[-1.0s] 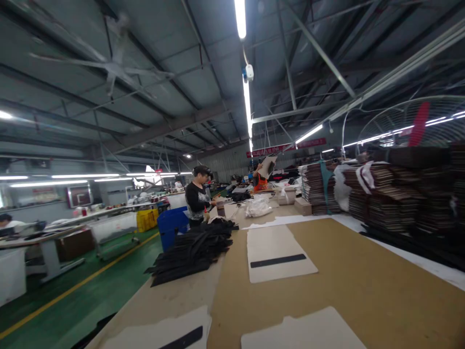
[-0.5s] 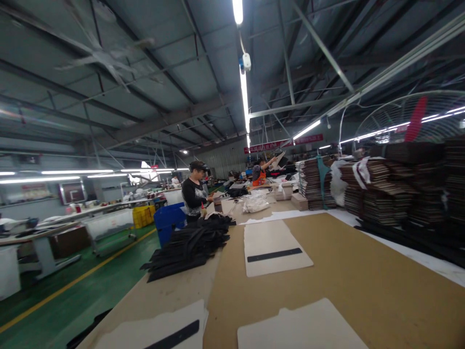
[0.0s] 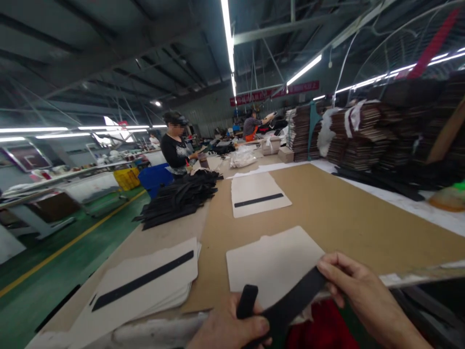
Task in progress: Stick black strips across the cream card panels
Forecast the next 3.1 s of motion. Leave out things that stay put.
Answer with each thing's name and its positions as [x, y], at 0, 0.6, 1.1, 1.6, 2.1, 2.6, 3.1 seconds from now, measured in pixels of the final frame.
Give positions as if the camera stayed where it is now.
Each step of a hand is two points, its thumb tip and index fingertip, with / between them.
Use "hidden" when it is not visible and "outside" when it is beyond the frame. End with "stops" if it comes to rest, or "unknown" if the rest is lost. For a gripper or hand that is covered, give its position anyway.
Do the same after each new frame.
black strip: [294, 300] [297, 306] [282, 326] [276, 275] [274, 262] stops
small bunch of black strips: [247, 302] [254, 312] [238, 299] [224, 289] [230, 275] stops
left hand: [271, 326]/[263, 326] [281, 348]/[270, 337] unknown
right hand: [319, 262]/[322, 278] [308, 276]/[312, 282] [289, 320]/[285, 337] [311, 249]/[313, 250] [306, 244]/[310, 246] stops

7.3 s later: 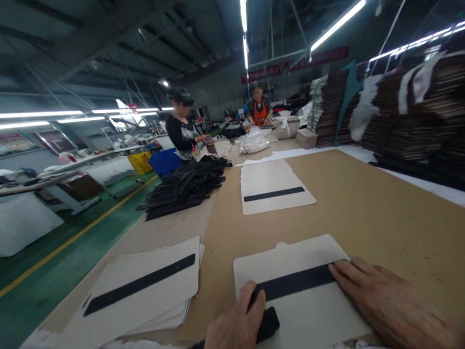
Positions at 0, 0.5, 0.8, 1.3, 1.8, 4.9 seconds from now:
cream card panel: [298, 291] [304, 273] [309, 258] [274, 199] [272, 201] [262, 196]
black strip: [296, 282] [303, 268] [308, 256] [274, 196] [272, 198] [261, 195]
small bunch of black strips: [243, 336] [213, 317] [187, 301] [218, 226] [216, 225] [165, 215]

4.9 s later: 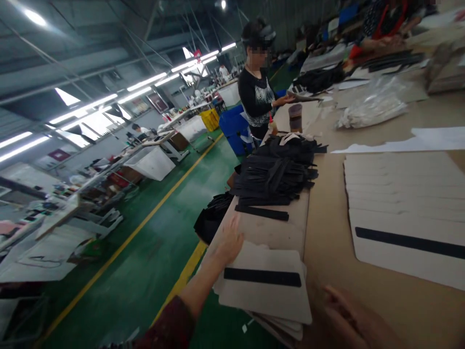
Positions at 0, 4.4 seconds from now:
left hand: [240, 236]/[239, 218] [235, 279]/[224, 265]
right hand: [326, 310]/[319, 291] [321, 298]/[315, 278]

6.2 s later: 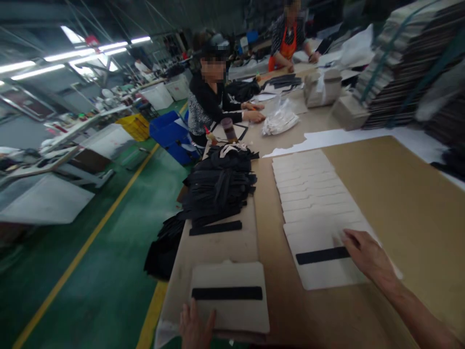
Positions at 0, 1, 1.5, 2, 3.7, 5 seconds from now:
cream panel with black strip: [227, 295] [231, 299] [333, 271] [351, 271] hidden hidden
cream panel with black strip: hidden hidden [229, 297] [229, 297] [352, 290] [379, 286]
cream panel with black strip: hidden hidden hidden hidden [225, 295] [307, 294]
right hand: [342, 240]/[340, 235] [258, 290]/[256, 283] [370, 250]/[365, 252] [332, 258]/[330, 247] [369, 260]/[370, 248] [340, 284]/[330, 275]

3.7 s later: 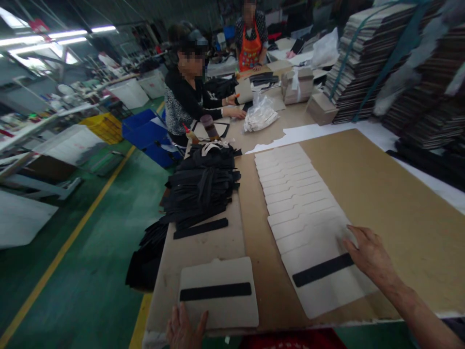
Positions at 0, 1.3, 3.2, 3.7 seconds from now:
cream panel with black strip: [331, 268] [351, 260] hidden hidden
cream panel with black strip: [217, 293] [293, 278] [351, 282] [351, 282]
cream panel with black strip: hidden [217, 284] [245, 290] [249, 274]
left hand: [193, 327]/[196, 311] [202, 313]/[187, 301] [211, 300]/[211, 299] [214, 280]/[211, 283]
right hand: [344, 240]/[345, 229] [319, 263]/[312, 257] [275, 268]/[271, 266] [275, 252]/[271, 250]

